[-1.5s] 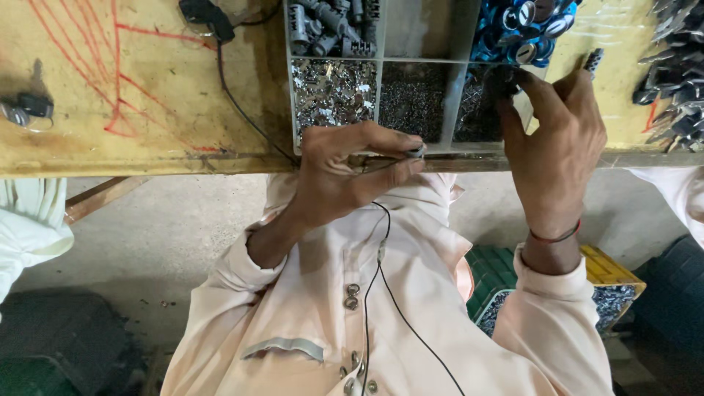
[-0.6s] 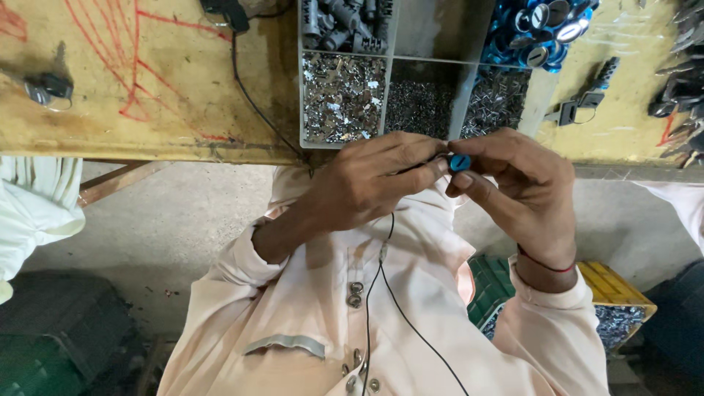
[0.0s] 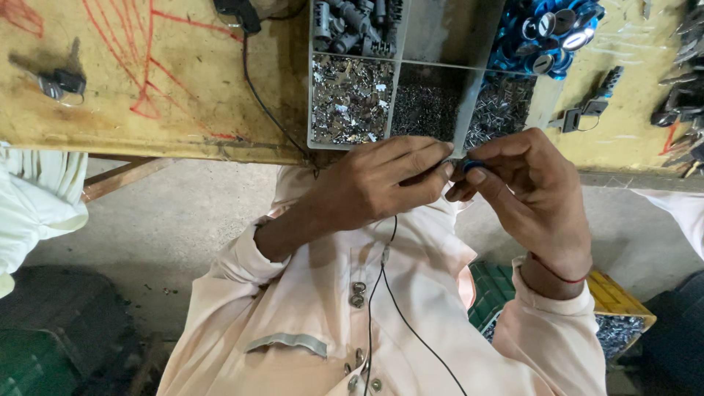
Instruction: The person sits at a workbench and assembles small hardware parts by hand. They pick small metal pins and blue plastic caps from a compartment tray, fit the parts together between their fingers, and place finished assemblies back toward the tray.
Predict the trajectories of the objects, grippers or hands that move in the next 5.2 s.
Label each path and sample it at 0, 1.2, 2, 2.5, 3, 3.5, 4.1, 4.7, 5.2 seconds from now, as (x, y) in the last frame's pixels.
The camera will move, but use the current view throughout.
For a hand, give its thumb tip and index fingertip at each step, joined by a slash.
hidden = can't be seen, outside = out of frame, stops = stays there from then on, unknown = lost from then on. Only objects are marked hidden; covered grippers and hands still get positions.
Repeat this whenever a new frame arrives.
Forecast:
grey lock cylinder: (449, 164) hidden hidden hidden hidden hidden hidden (412, 174) (416, 137)
blue lock cap: (473, 167) (435, 160) (448, 170) (476, 188) (446, 180) (445, 198) (438, 188) (425, 175) (431, 138)
black keys on a ring with a lock cylinder: (593, 106) (593, 106) (599, 116) (628, 178) (441, 176) (429, 193) (422, 184) (464, 207) hidden
left hand: (430, 184)/(441, 173) (439, 167)/(440, 138) (448, 176)/(451, 152) (465, 190)/(482, 171) (442, 189)/(441, 162) (436, 206)/(438, 176) (429, 194)/(433, 170) (419, 184)/(423, 162) (427, 152)/(430, 126)
right hand: (478, 174)/(480, 151) (596, 118)/(631, 103) (571, 137)/(613, 132) (657, 183)/(661, 179) (467, 181)/(481, 174) (469, 195)/(484, 187) (467, 182)/(483, 172) (535, 196)/(523, 168) unknown

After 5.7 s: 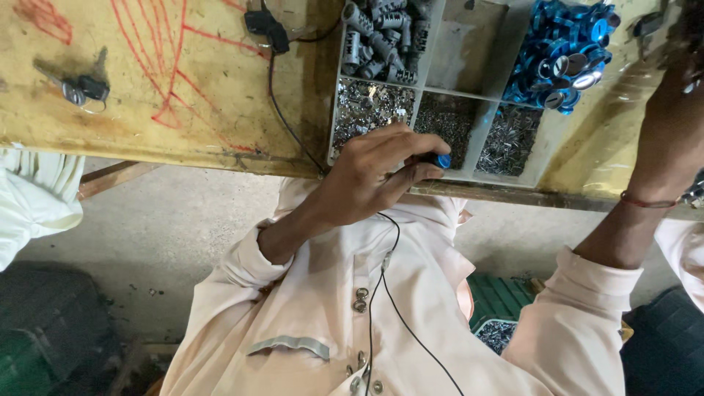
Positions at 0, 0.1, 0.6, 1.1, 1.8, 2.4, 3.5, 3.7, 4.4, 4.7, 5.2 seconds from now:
grey lock cylinder: (429, 158) (428, 158) (427, 161) (424, 166) hidden hidden (581, 110) stops
blue lock cap: (443, 161) (442, 161) (441, 164) (438, 170) (453, 212) hidden (575, 123) stops
pair of black keys on a ring: hidden hidden (613, 136) (626, 143) (491, 224) (652, 193) (554, 157) stops
small silver metal plate: hidden hidden hidden hidden hidden hidden hidden hidden hidden (367, 156) (380, 150)
left hand: (434, 173)/(441, 148) (434, 172)/(441, 147) (434, 174)/(442, 151) (432, 184)/(438, 158) (434, 223)/(453, 201) (447, 210)/(452, 165) (376, 170)/(381, 145) (378, 165)/(380, 152) (370, 158)/(356, 156) (365, 159)/(360, 151) (366, 166)/(378, 147)

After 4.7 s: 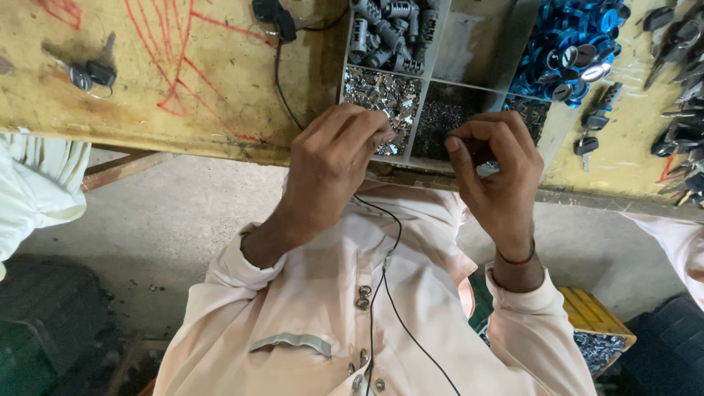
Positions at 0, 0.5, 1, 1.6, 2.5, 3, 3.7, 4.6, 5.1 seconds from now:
grey lock cylinder: hidden hidden hidden hidden hidden hidden hidden (358, 58) (387, 156)
small silver metal plate: (385, 131) (399, 123) (410, 140) (424, 161) (422, 161) (433, 164) (416, 186) (386, 182) (374, 154)
left hand: (383, 134)/(379, 125) (383, 142)/(398, 119) (422, 164)/(430, 145) (414, 164)/(421, 150) (417, 165)/(418, 154) (422, 169)/(431, 160) (402, 192)/(412, 178) (375, 184)/(377, 175) (366, 159)/(366, 155)
right hand: (452, 137)/(463, 136) (462, 135)/(467, 136) (446, 150)/(451, 145) (436, 161)/(449, 155) (524, 137)/(534, 133) (443, 172)/(453, 168) (428, 179)/(443, 177) (369, 71)/(382, 52) (394, 155)/(381, 132)

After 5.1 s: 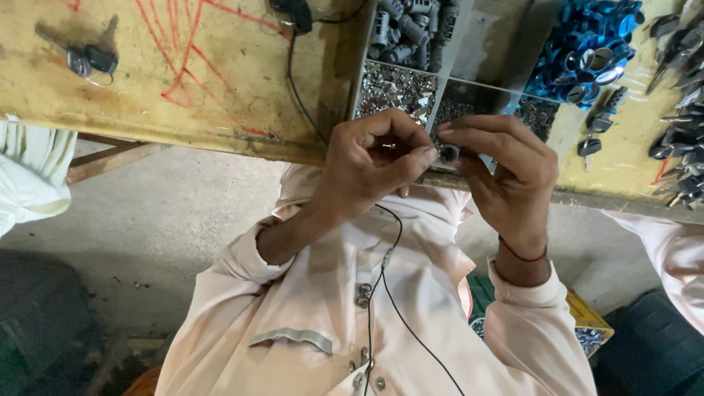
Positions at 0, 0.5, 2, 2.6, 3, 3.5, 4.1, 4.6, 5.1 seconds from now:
grey lock cylinder: (616, 98) (616, 98) (616, 98) (616, 98) (616, 98) (616, 98) (561, 147) (507, 127) (509, 157)
blue lock cap: (609, 110) (609, 110) (609, 110) (609, 110) (609, 110) (609, 110) (562, 157) (510, 141) (498, 156)
pair of black keys on a ring: (594, 136) (594, 136) (594, 136) (594, 136) (594, 136) (594, 136) (567, 184) (521, 175) (506, 178)
grey lock cylinder: (448, 154) (458, 166) (476, 164) (500, 172) (490, 169) (476, 166) (494, 180) (483, 181) (478, 182)
blue lock cap: hidden hidden hidden (511, 178) (502, 174) (490, 169) (507, 183) (496, 186) (490, 185)
left hand: (429, 157)/(425, 153) (444, 170)/(430, 167) (472, 173)/(475, 160) (482, 187)/(487, 179) (481, 204)/(512, 188) (481, 175)/(494, 151) (496, 186)/(513, 163) (486, 196)/(503, 167) (483, 193)/(499, 161)
right hand: (451, 153)/(448, 133) (465, 161)/(466, 147) (579, 119)/(598, 112) (521, 177)/(524, 169) (495, 195)/(509, 167) (609, 150)/(645, 134) (572, 190)/(625, 177) (513, 185)/(556, 174) (499, 185)/(534, 171)

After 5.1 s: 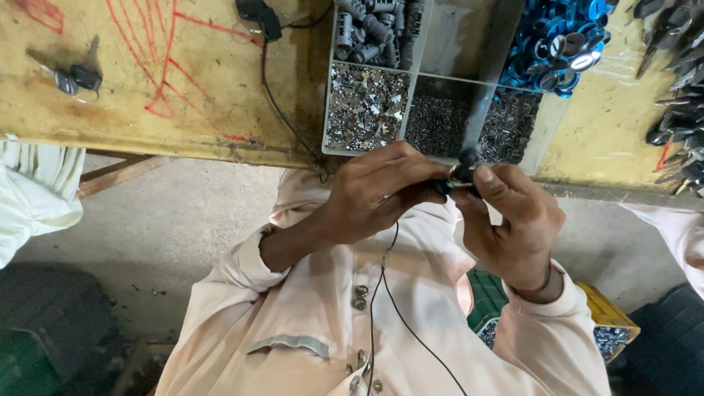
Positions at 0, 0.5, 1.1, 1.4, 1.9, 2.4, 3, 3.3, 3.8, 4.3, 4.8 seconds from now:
grey lock cylinder: (470, 155) (434, 165) hidden hidden hidden hidden hidden hidden hidden hidden hidden
blue lock cap: (454, 157) (435, 177) hidden hidden hidden hidden hidden hidden hidden hidden hidden
pair of black keys on a ring: (464, 178) (449, 204) hidden hidden hidden hidden hidden hidden hidden hidden hidden
grey lock cylinder: (430, 185) (455, 235) hidden hidden hidden hidden hidden hidden hidden hidden hidden
blue lock cap: (443, 187) (453, 222) hidden hidden hidden hidden hidden hidden hidden hidden hidden
left hand: (440, 196)/(448, 161) (417, 200)/(413, 192) (375, 143)/(367, 133) (379, 143)/(367, 141) (380, 143)/(369, 134) (377, 143)/(371, 135) (400, 160)/(405, 148) (439, 171)/(453, 153) (440, 180)/(443, 167) (438, 177)/(441, 167) (443, 181)/(443, 172)
right hand: (461, 187)/(488, 169) (433, 243)/(435, 168) (422, 153)/(434, 143) (425, 152)/(437, 143) (427, 148)/(438, 139) (445, 140)/(444, 132) (462, 146)/(459, 146) (462, 159)/(447, 164) (458, 168)/(459, 157) (497, 152)/(507, 147) (512, 148)/(512, 149)

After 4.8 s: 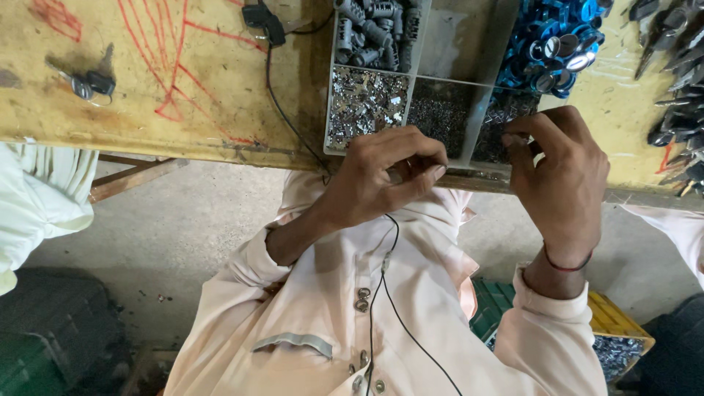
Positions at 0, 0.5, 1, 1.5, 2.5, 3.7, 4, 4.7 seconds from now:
grey lock cylinder: hidden hidden hidden hidden (382, 65) (399, 168) (393, 168) (390, 174)
small silver metal plate: (443, 166) (454, 167) (435, 176) (422, 179) (387, 171) hidden hidden hidden
left hand: (440, 171)/(440, 161) (443, 171)/(449, 158) (422, 181)/(427, 165) (412, 183)/(418, 171) (379, 176)/(389, 169) (394, 170)/(385, 166) (388, 176)/(391, 153) (383, 184)/(384, 168)
right hand: (514, 138)/(514, 139) (466, 169)/(479, 165) (444, 181)/(450, 173) (431, 183)/(440, 176) (395, 78)/(393, 62) (427, 171)/(409, 154) (394, 170)/(396, 142) (382, 68)/(391, 55)

